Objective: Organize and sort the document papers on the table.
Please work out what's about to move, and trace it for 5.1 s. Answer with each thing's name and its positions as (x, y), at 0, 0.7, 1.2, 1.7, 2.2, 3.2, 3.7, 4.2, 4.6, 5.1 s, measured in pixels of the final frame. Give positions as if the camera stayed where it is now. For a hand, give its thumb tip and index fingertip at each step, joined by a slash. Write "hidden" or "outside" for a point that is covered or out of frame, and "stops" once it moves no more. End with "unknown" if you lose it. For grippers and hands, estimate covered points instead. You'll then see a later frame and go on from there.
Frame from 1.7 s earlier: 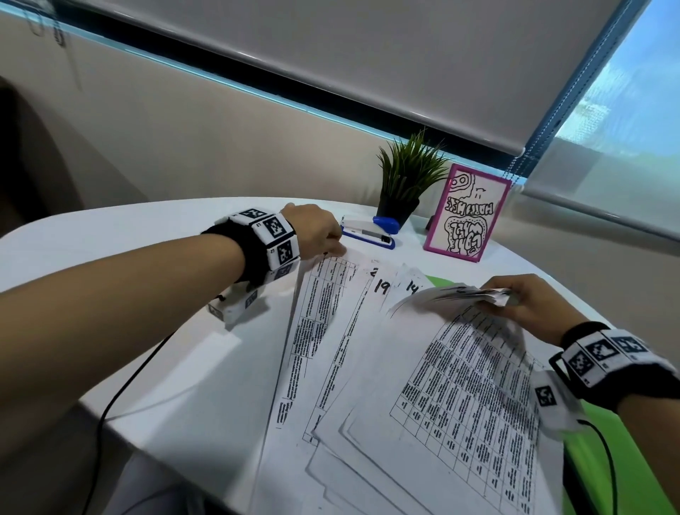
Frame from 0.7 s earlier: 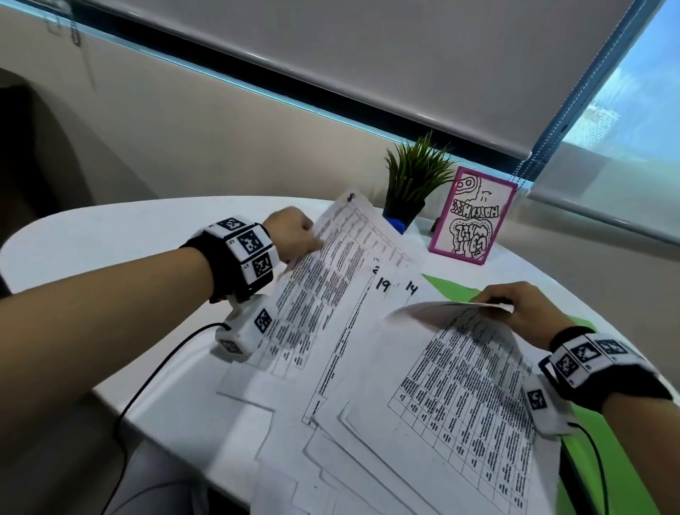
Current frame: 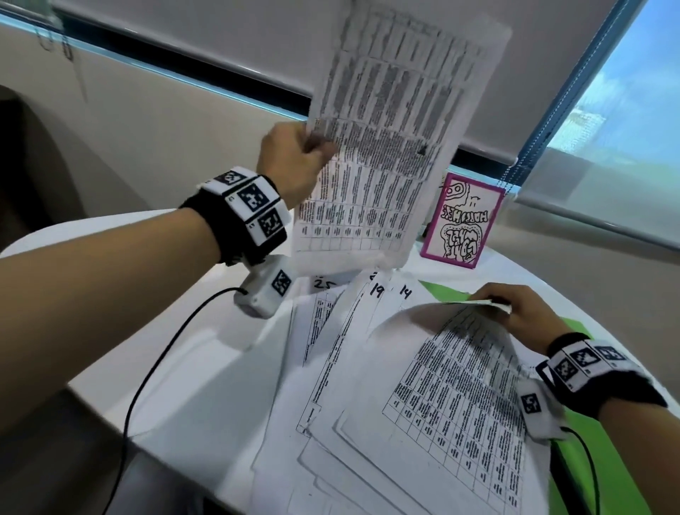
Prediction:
stack of printed papers: (420, 409) (426, 414) (438, 403) (446, 403) (436, 402) (425, 402) (419, 399) (416, 394) (412, 396) (421, 402)
printed sheet with table: (385, 149) (398, 161) (393, 296) (366, 384) hidden hidden hidden hidden hidden hidden
printed sheet numbered 25: (310, 329) (310, 329) (310, 329) (310, 329) (310, 329) (313, 329) (312, 319) (318, 306) (330, 310) (338, 310)
left hand: (337, 144)/(331, 139) (366, 137)/(365, 138) (395, 304)/(382, 305) (393, 352)/(394, 351) (334, 299)/(325, 302) (317, 271)/(317, 265) (322, 281)/(311, 270) (349, 238)/(342, 250) (363, 328)/(361, 322) (361, 268)/(339, 285)
right hand: (476, 312)/(472, 311) (501, 311)/(501, 309) (505, 302)/(495, 296) (482, 303)/(477, 290) (462, 320)/(464, 311) (440, 319)/(448, 310) (435, 321)/(444, 312) (439, 315)/(446, 308) (437, 320)/(446, 312) (450, 322)/(468, 314)

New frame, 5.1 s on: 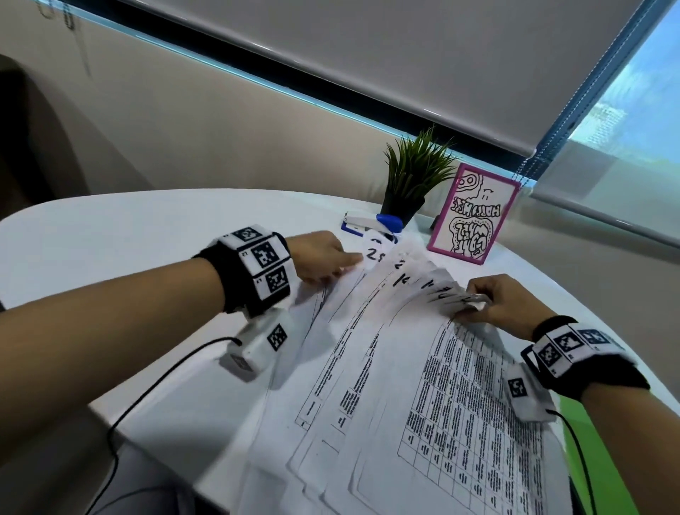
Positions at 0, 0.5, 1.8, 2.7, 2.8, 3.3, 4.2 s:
printed sheet numbered 18: hidden (308, 322) (313, 321) (313, 307) (314, 317) (305, 267) (373, 160)
printed sheet numbered 25: (338, 303) (339, 311) (339, 311) (354, 287) (345, 294) (345, 294) hidden
left hand: (364, 260)/(341, 277) (319, 262)/(317, 257) (345, 252)/(327, 256) (342, 247)/(327, 257) (335, 292)/(322, 291) (290, 228)/(283, 228) (325, 113)/(321, 117)
right hand: (455, 320)/(474, 313) (457, 318)/(463, 308) (432, 310)/(415, 265) (446, 311)/(442, 303) (445, 313)/(439, 308) (439, 314)/(432, 307) (427, 313)/(432, 307)

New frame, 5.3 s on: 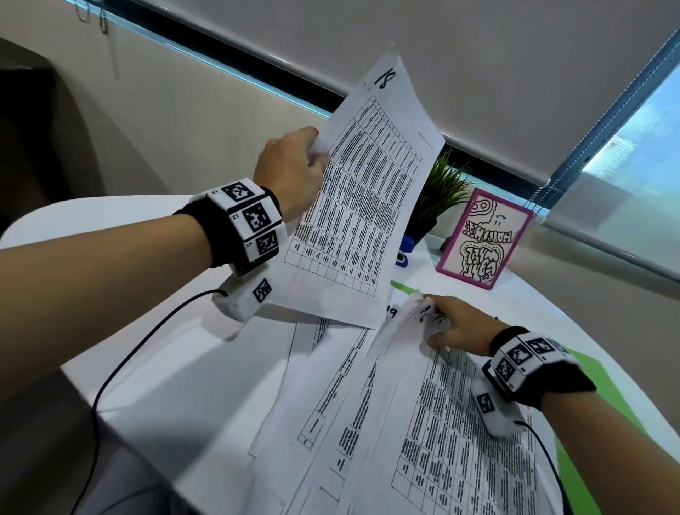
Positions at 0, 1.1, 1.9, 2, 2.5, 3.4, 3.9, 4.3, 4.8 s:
stack of printed papers: (420, 423) (420, 421) (435, 449) (430, 445) (431, 424) (416, 421) stops
printed sheet numbered 18: (356, 196) (379, 184) (395, 306) (386, 325) (356, 388) hidden hidden hidden hidden
printed sheet numbered 5: hidden hidden hidden hidden (330, 288) (319, 326) (321, 330) (317, 331) (316, 335)
left hand: (329, 148)/(314, 156) (339, 137)/(327, 146) (375, 295)/(369, 286) (375, 329)/(367, 319) (376, 355)/(364, 363) (333, 278)/(322, 278) (343, 276)/(326, 276) (342, 293)/(327, 292) (336, 300)/(321, 300)
right hand: (428, 342)/(418, 317) (434, 339)/(423, 305) (478, 333)/(478, 328) (473, 330)/(472, 324) (445, 316)/(444, 305) (458, 323)/(460, 309) (461, 314)/(471, 312) (454, 326)/(460, 320) (450, 329)/(457, 327)

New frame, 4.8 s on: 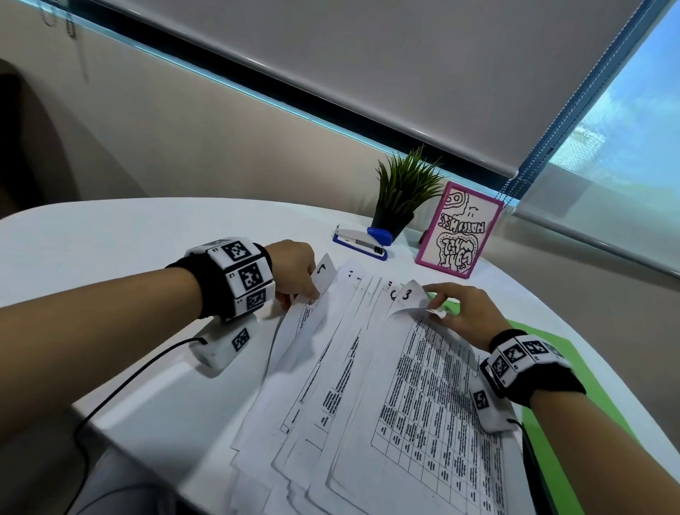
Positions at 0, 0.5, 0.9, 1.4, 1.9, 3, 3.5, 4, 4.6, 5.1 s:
stack of printed papers: (396, 404) (397, 405) (398, 405) (398, 414) (402, 428) (397, 413) stops
printed sheet numbered 5: (297, 327) (289, 319) (285, 264) (403, 176) (411, 282) hidden hidden hidden hidden hidden
printed sheet numbered 22: hidden hidden hidden (309, 275) (309, 275) (309, 275) (309, 275) (309, 275) (296, 322) (302, 305)
printed sheet numbered 25: hidden hidden hidden hidden hidden hidden hidden (360, 281) (360, 281) (351, 300)
left hand: (316, 293)/(301, 294) (325, 266)/(304, 271) (264, 208)/(250, 214) (348, 158)/(346, 159) (383, 260)/(380, 264) (364, 325)/(348, 321) (343, 324)/(373, 322) (345, 326)/(350, 325) (310, 270)/(310, 265) (329, 237)/(315, 239)
right hand: (427, 316)/(434, 314) (439, 315)/(440, 307) (445, 313)/(443, 302) (458, 319)/(459, 319) (465, 316)/(464, 307) (424, 329)/(421, 306) (436, 319)/(430, 308) (431, 325)/(426, 305) (435, 324)/(428, 314) (433, 323)/(430, 319)

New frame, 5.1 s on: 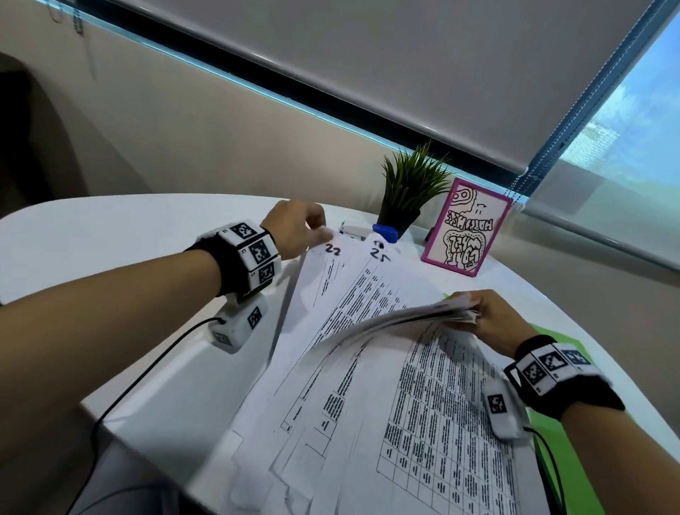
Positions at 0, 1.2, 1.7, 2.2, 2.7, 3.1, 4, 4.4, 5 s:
stack of printed papers: (402, 409) (401, 409) (401, 411) (400, 402) (399, 394) (394, 387) (384, 382) (376, 382) (377, 388)
printed sheet numbered 22: (306, 303) (359, 139) (365, 288) (367, 287) hidden hidden hidden hidden hidden
printed sheet numbered 25: (356, 297) (273, 358) (273, 358) (273, 358) (293, 333) (327, 295) (320, 299) (317, 303) hidden
left hand: (333, 233)/(319, 235) (303, 106)/(306, 119) (347, 247)/(343, 256) (334, 310)/(337, 286) (324, 283)/(318, 280) (292, 349)/(286, 339) (307, 286)/(304, 261) (307, 271)/(304, 249) (339, 250)/(348, 251)
right hand: (439, 322)/(436, 318) (444, 321)/(440, 323) (450, 317)/(440, 302) unknown

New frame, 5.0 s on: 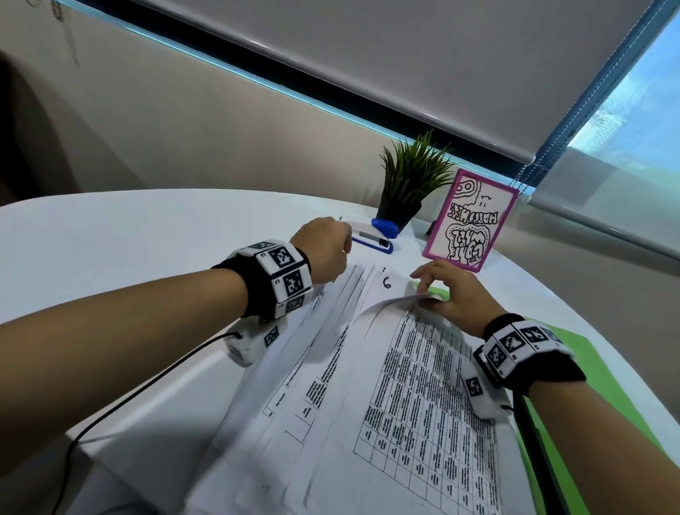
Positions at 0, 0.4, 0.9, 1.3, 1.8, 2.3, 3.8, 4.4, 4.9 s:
stack of printed papers: (377, 393) (377, 397) (379, 398) (380, 403) (380, 404) (382, 404) (386, 409) stops
left hand: (336, 248)/(345, 248) (368, 293)/(373, 297) (366, 296)/(373, 293) (356, 294)/(376, 304) (386, 292)/(379, 290) (404, 276)/(384, 291) (403, 281)/(381, 252) (390, 288)/(389, 272) (416, 293)/(398, 291)
right hand: (419, 304)/(422, 294) (440, 306)/(425, 299) (436, 302)/(427, 274) (443, 308)/(444, 308) (441, 305)/(444, 300) (446, 313)/(450, 290) (456, 317)/(451, 311) (455, 320)/(449, 312) (450, 317)/(454, 309)

